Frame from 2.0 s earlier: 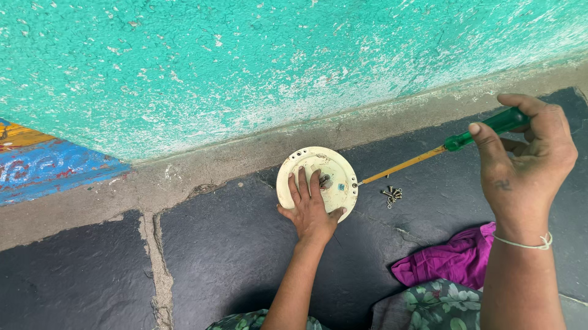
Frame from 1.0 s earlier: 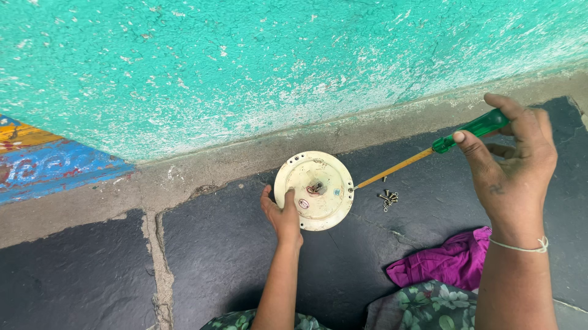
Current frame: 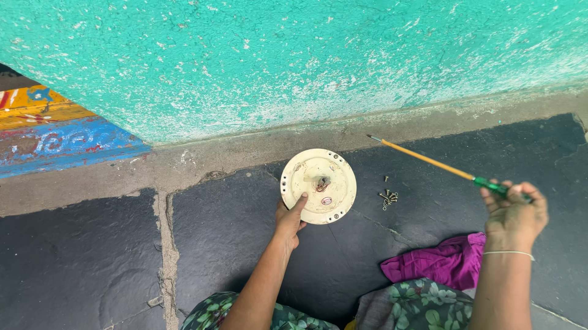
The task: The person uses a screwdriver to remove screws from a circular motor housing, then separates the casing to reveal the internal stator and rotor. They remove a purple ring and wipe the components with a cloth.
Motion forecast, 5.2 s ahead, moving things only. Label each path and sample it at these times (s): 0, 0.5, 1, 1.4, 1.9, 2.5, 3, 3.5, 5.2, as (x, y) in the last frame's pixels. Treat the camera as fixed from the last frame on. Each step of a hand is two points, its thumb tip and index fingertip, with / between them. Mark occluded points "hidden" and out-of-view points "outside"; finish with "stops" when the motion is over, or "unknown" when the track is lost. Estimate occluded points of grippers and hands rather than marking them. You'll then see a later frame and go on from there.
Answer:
green-handled screwdriver with yellow shaft: (452, 170) (430, 183) (426, 176) (426, 176) (426, 176) (426, 176) (426, 176) (427, 175) (408, 225)
small metal screw: (335, 157) (335, 157) (340, 150) (343, 153) (355, 163) (364, 171) (381, 195) (394, 214) (394, 214)
left hand: (306, 194)/(294, 195) (316, 196)/(298, 192) (318, 196)/(299, 192) (323, 197)/(298, 192) (328, 202)/(295, 183) (330, 203)/(298, 182) (324, 202)/(294, 184) (311, 191)/(294, 188) (311, 194)/(291, 192)
right hand: (517, 187)/(523, 186) (458, 207)/(484, 209) (347, 160)/(352, 157) (351, 163)/(352, 158) (355, 172)/(359, 170) (370, 173)/(371, 169) (390, 196)/(385, 193) (424, 192)/(432, 180) (415, 224)/(398, 217)

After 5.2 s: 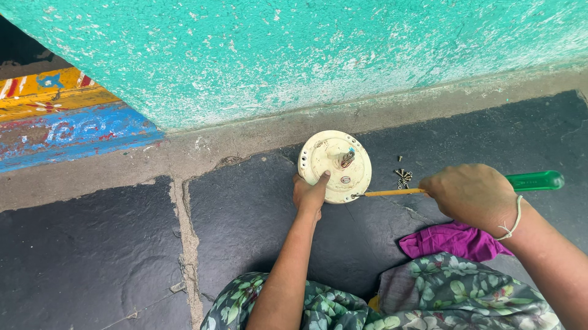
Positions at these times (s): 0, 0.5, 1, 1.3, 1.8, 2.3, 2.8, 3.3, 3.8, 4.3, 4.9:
green-handled screwdriver with yellow shaft: (436, 189) (433, 190) (429, 188) (434, 180) (439, 186) (422, 167) (458, 141) (445, 137) (442, 135) stops
left hand: (328, 173)/(306, 173) (329, 174)/(308, 174) (329, 174)/(308, 173) (329, 174)/(306, 174) (325, 172)/(309, 175) (341, 182)/(319, 187) (310, 166)/(304, 172) (318, 167)/(308, 175) stops
right hand: (439, 191)/(421, 186) (434, 191)/(418, 188) (429, 187)/(425, 182) (450, 174)/(439, 167) (453, 174)/(445, 166) (449, 139)/(442, 152) (566, 116)/(518, 148) (537, 113)/(497, 139) (529, 107)/(490, 139) (535, 93)/(499, 125) (545, 103)/(493, 121)

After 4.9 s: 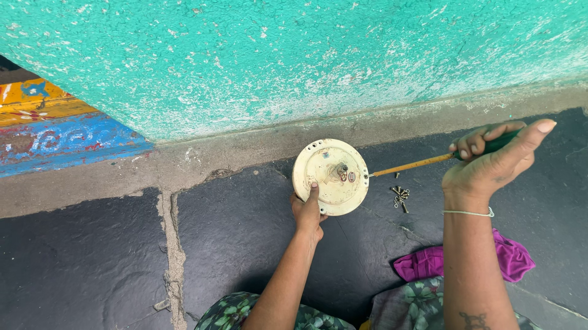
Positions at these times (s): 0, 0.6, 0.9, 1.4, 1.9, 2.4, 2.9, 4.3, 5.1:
green-handled screwdriver with yellow shaft: (440, 159) (425, 159) (432, 154) (427, 153) (431, 150) (434, 152) (435, 146) (441, 147) (447, 152)
right hand: (551, 136)/(495, 148) (497, 122)/(460, 143) (488, 131)/(491, 126) (465, 128)/(495, 115) (483, 125)/(503, 108) (495, 117)/(523, 115) (496, 121)/(511, 107) (504, 120)/(528, 116) (504, 119)/(543, 112)

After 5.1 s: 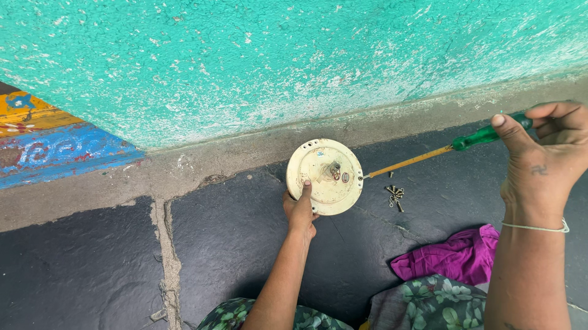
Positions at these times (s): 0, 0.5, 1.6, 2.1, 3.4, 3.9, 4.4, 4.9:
green-handled screwdriver with yellow shaft: (439, 151) (435, 146) (440, 153) (439, 145) (508, 151) (446, 185) (446, 179) (446, 179)
left hand: (308, 181)/(299, 186) (307, 181)/(298, 185) (308, 181)/(299, 186) (308, 182)/(299, 187) (307, 181)/(299, 187) (312, 184)/(299, 187) (320, 186)/(301, 183) (330, 188)/(306, 177)
right hand: (494, 117)/(532, 108) (490, 121)/(511, 105) (507, 122)/(524, 117) (509, 118)/(522, 104) outside (464, 201)/(474, 197) (359, 179)/(366, 177) (366, 191)/(371, 186)

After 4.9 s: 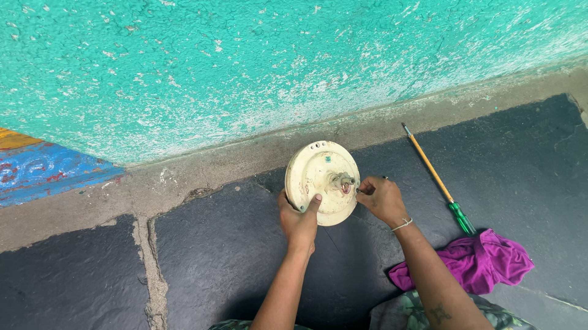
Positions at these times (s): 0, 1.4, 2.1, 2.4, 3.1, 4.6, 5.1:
cream circular motor housing: (322, 183) (320, 181) (326, 185) (329, 190) stops
green-handled screwdriver with yellow shaft: (438, 181) (438, 181) (438, 181) (438, 181) (433, 179) (368, 186) (364, 187)
small metal screw: (358, 190) (394, 203) hidden hidden hidden hidden hidden
left hand: (319, 197)/(293, 186) (310, 192)/(294, 187) (315, 194)/(295, 194) (318, 202)/(302, 202) (339, 203)/(325, 188) (327, 201)/(327, 190) (329, 202)/(328, 199)
right hand: (358, 196)/(363, 191) (398, 209)/(396, 200) (374, 202)/(375, 192) (400, 189)/(408, 175) (431, 197)/(441, 185) (356, 200)/(364, 192) (355, 199)/(356, 195)

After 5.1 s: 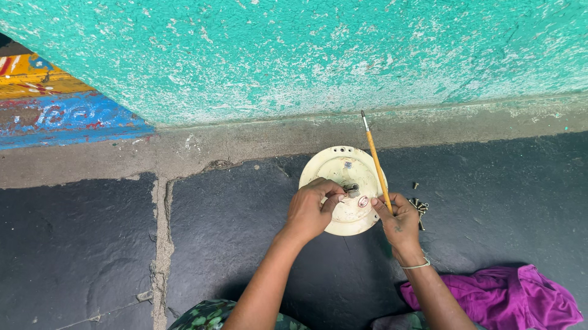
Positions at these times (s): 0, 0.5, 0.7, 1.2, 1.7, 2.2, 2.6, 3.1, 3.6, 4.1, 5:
cream circular motor housing: (344, 191) (343, 189) (344, 190) (343, 190) (343, 190) (338, 190) (339, 193) (332, 191) stops
green-handled screwdriver with yellow shaft: (385, 191) (385, 189) (385, 189) (384, 189) (380, 190) (385, 186) (424, 187) (437, 228) (422, 232) stops
left hand: (340, 197)/(341, 194) (345, 198)/(338, 190) (348, 198)/(338, 187) (344, 197)/(342, 190) (332, 192)/(334, 183) (349, 195)/(342, 178) (346, 193)/(346, 179) (329, 170)/(331, 170) (328, 172)/(331, 173) (331, 173)/(335, 174) (331, 175)/(335, 175)
right hand: (373, 201)/(375, 198) (374, 199)/(375, 198) (374, 200)/(376, 198) (374, 199)/(375, 197) (372, 201)/(374, 199) (386, 198)/(380, 200) (427, 197)/(421, 191) (439, 237)/(441, 228) (417, 235)/(424, 228) (413, 235)/(419, 229) (413, 236)/(417, 230)

